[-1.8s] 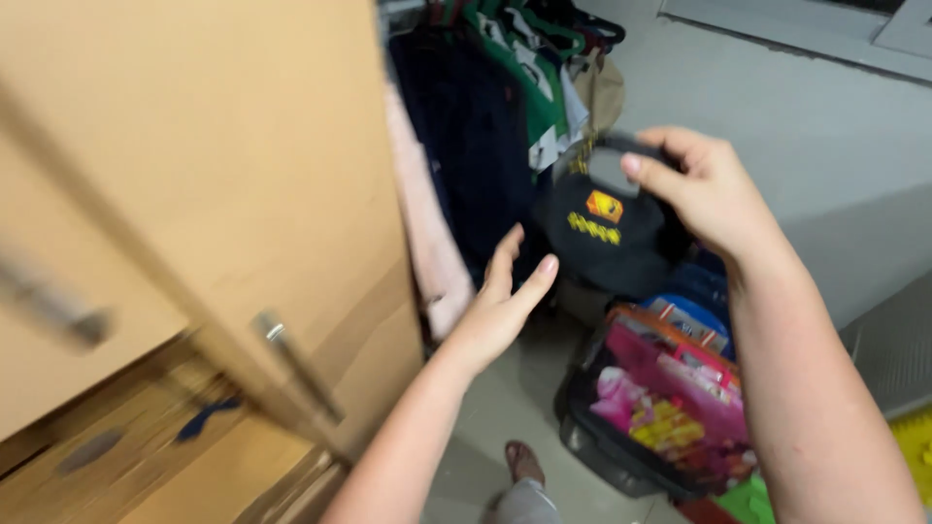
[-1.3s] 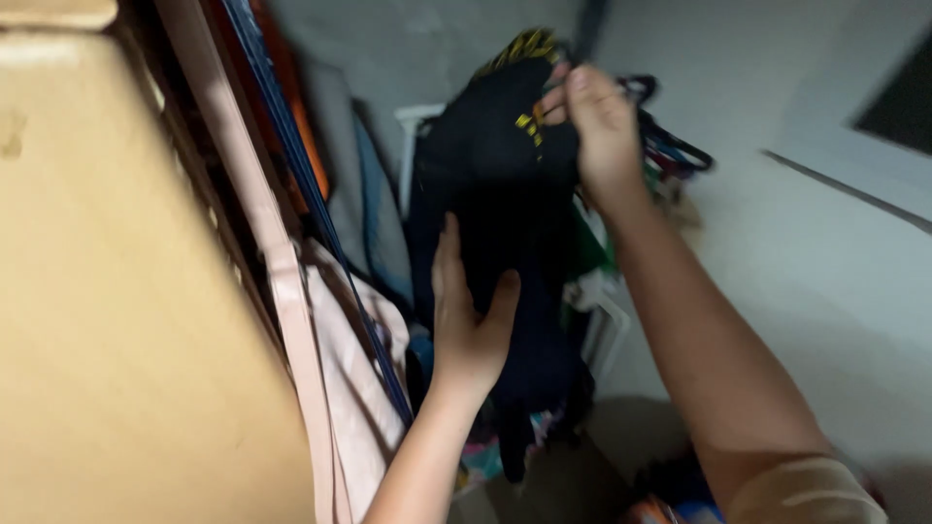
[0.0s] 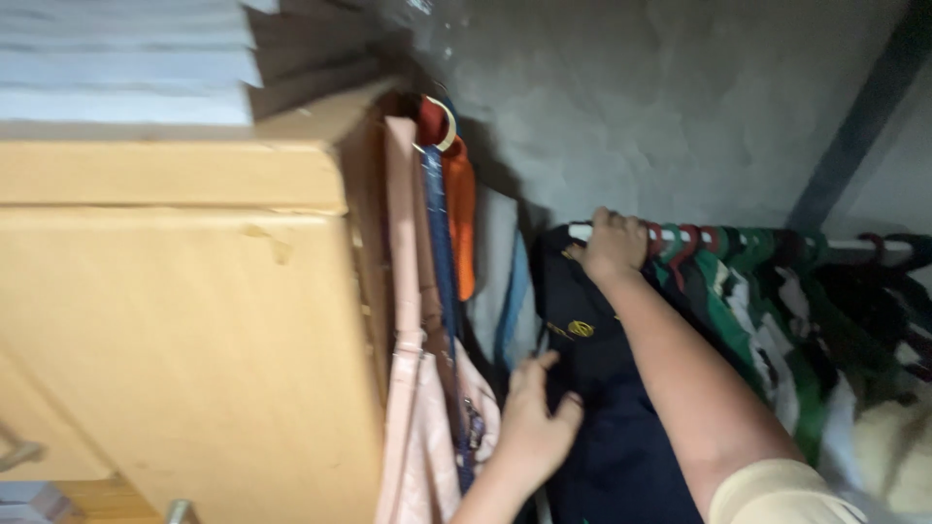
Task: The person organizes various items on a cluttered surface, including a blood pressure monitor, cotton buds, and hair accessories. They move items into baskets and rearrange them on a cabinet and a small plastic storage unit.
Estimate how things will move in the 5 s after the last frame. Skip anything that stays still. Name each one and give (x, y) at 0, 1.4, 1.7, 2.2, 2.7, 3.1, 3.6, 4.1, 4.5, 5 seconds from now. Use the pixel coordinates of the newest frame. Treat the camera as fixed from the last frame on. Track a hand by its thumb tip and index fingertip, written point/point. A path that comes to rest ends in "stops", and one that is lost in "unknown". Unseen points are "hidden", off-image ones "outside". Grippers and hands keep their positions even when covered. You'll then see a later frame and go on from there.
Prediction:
left hand: (574, 394)/(551, 350) outside outside outside outside outside outside outside outside outside
right hand: (569, 251)/(599, 220) outside outside outside outside outside outside outside (57, 93)/(32, 62) (88, 118)/(47, 82)

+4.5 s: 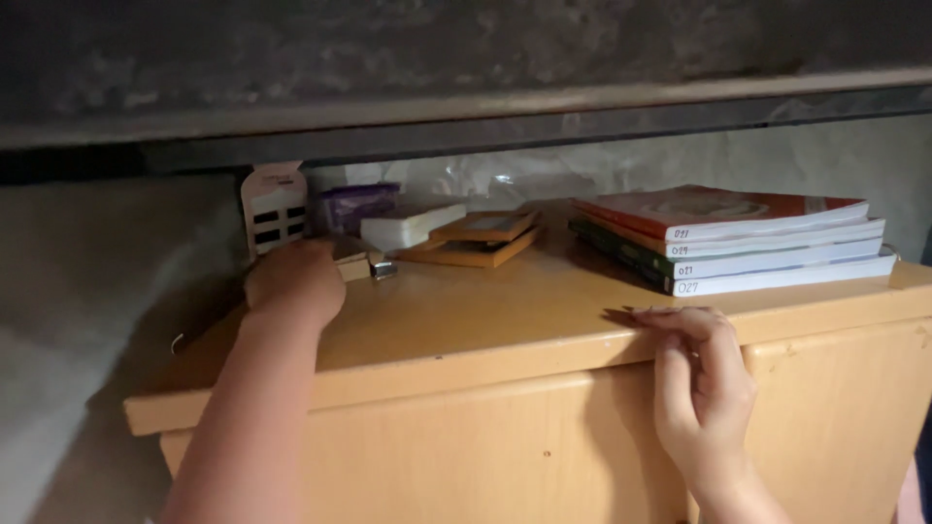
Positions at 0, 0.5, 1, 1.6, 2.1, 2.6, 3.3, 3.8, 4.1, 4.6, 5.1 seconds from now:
left hand: (322, 266)/(328, 259) (335, 285)/(328, 281) (322, 245)/(320, 212) outside outside unknown
right hand: (675, 338)/(664, 319) (693, 353)/(680, 332) (696, 381)/(678, 356) outside outside unknown

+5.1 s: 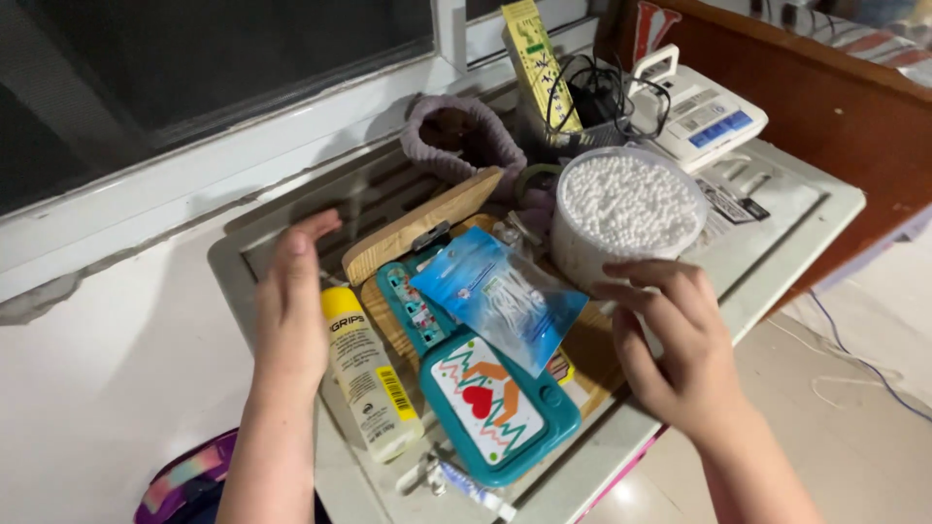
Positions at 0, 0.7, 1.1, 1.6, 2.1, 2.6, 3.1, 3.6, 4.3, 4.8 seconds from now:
clear bottle with yellow cap: (370, 376) (370, 376) (370, 376) (370, 376) (370, 376) (370, 376) (370, 376) (370, 376) (276, 299) (334, 371)
blue plastic packet of floss picks: (499, 295) (499, 295) (499, 295) (499, 295) (499, 295) (499, 295) (457, 309) (433, 394) (433, 394) (444, 353)
hinged wooden stand: (473, 298) (462, 283) (460, 277) (453, 288) (440, 305) (425, 338) (413, 369) outside stops
left hand: (303, 235)/(333, 218) (381, 247)/(368, 240) (382, 250)/(354, 239) (380, 257)/(352, 247) (373, 260)/(345, 248) (377, 265)/(352, 259) (365, 269)/(352, 275) (314, 275)/(280, 273) (206, 236)/(233, 234) (351, 280)/(318, 248)
right hand: (624, 319)/(605, 292) (634, 298)/(615, 276) (632, 305)/(612, 279) (632, 311)/(614, 285) (615, 324)/(600, 299) (524, 329)/(511, 299) (495, 329)/(475, 306) (446, 460)/(441, 416) (393, 452)/(474, 289) (520, 347)/(504, 305)

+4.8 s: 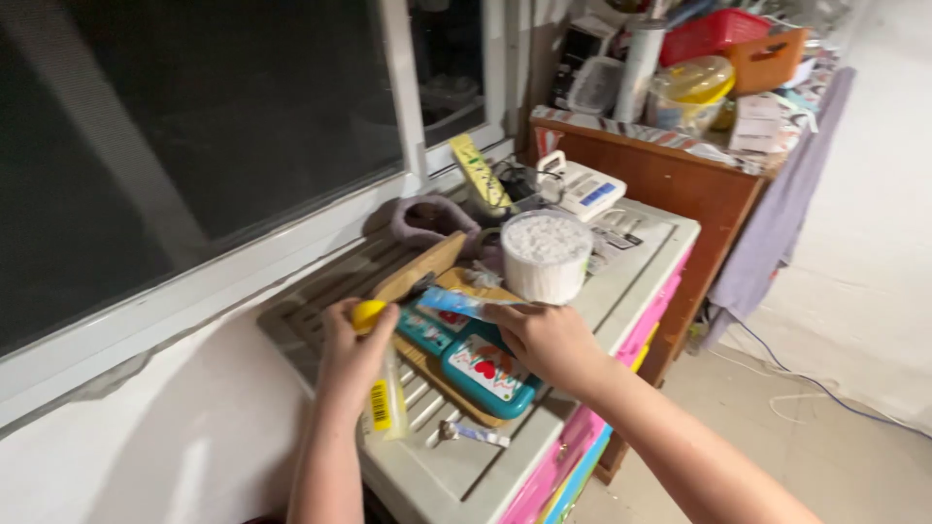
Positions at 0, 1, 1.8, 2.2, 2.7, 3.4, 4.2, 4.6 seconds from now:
clear bottle with yellow cap: (380, 378) (454, 335) (473, 318) (476, 311) (442, 305) (547, 264) (655, 229) (650, 229)
blue plastic packet of floss picks: (463, 304) (527, 278) (530, 277) (530, 281) (677, 166) (676, 226) stops
teal pencil case with heart sticker: (469, 358) (469, 358) (469, 358) (469, 358) (469, 358) (469, 358) (499, 351) (499, 343)
left hand: (392, 305)/(360, 299) (494, 265)/(476, 262) (499, 262)/(490, 255) (503, 275)/(490, 267) (407, 251)/(410, 241) (481, 258)/(479, 224) (470, 385)/(466, 294) (469, 384)/(448, 305)
right hand: (500, 330)/(486, 308) (548, 289)/(558, 238) (542, 278)/(544, 268) (539, 282)/(536, 271) (698, 184)/(702, 178) (531, 340)/(535, 284) (614, 253)/(639, 214) (598, 268)/(626, 230)

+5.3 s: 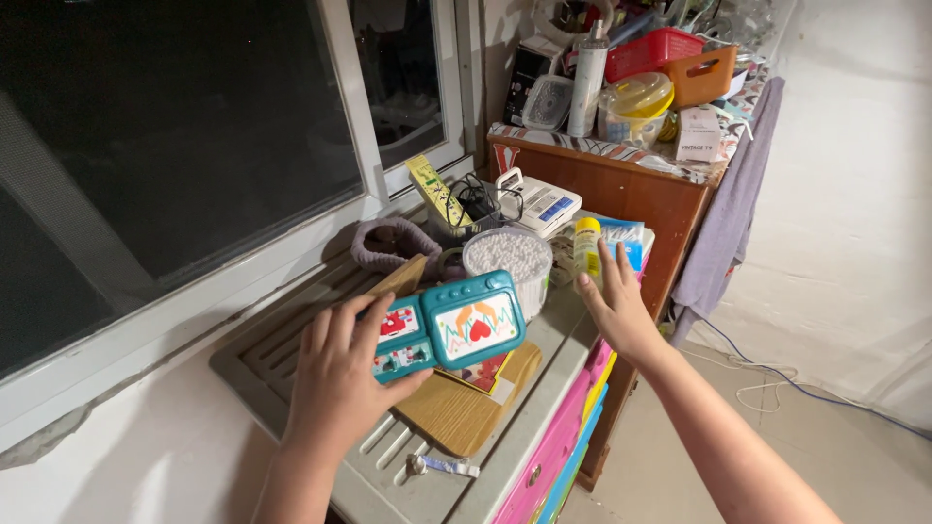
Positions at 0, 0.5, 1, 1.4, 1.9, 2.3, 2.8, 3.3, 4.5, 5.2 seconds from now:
teal pencil case with heart sticker: (444, 327) (502, 299) (568, 222) (572, 217) (565, 200) (555, 197) (462, 257) (296, 371) (311, 352) (315, 341)
hinged wooden stand: (444, 371) (444, 371) (412, 357) (301, 327) (309, 341) (290, 338) stops
yellow-edged Happy Lady packet: (473, 371) (473, 371) (473, 371) (337, 354) (346, 369) (350, 372) (258, 305) (275, 277) (436, 372) (436, 372)
slim yellow carton: (437, 192) (437, 192) (437, 192) (437, 192) (437, 192) (437, 192) (437, 192) (437, 192) (427, 187) (480, 160)
left hand: (427, 376)/(384, 300) (421, 341)/(370, 273) (352, 305)/(326, 297) (220, 301)/(206, 297) (246, 307)/(218, 297) (413, 405)/(358, 348) (271, 319)/(271, 299) (222, 289)/(249, 284) (354, 327)/(336, 323) (348, 322)/(337, 319)
right hand: (581, 279)/(604, 239) (579, 273)/(570, 254) (609, 253)/(604, 253) (612, 241)/(603, 232) (593, 219)/(600, 201) (593, 215)/(590, 197) (539, 269)/(525, 237) (391, 376)/(374, 347) (406, 228)/(410, 210) (488, 180)/(493, 159)

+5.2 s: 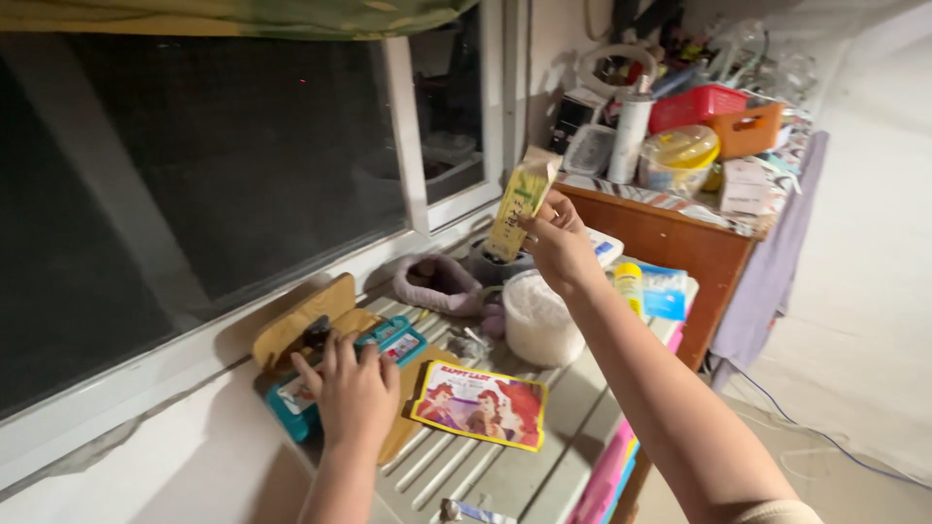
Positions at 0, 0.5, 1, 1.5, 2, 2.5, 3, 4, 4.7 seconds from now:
teal pencil case with heart sticker: (349, 374) (329, 387) (329, 387) (329, 387) (329, 387) (329, 387) (329, 387) (330, 380) (355, 392)
slim yellow carton: (521, 205) (577, 304) (670, 320) outside hidden hidden hidden hidden hidden
fluffy lilac headband: (437, 284) (437, 284) (437, 284) (437, 284) (428, 290) (419, 287) (225, 279) (205, 333) (234, 358)
round tub of cotton buds: (543, 319) (543, 319) (543, 319) (543, 319) (543, 319) (531, 326) (504, 305) (413, 296) (413, 296)
left hand: (383, 357)/(371, 353) (431, 354)/(424, 329) (611, 376)/(599, 349) (632, 391)/(621, 382) (429, 310)/(430, 298) (434, 309)/(426, 296) (177, 257)/(167, 249) (255, 351)/(235, 334) (254, 386)/(271, 360)
right hand: (527, 223)/(533, 203) (583, 326)/(575, 301) (678, 360)/(680, 319) outside (620, 361)/(621, 321) (520, 353)/(553, 307) (501, 343)/(534, 282) (307, 475)/(299, 399) (360, 478)/(337, 418)

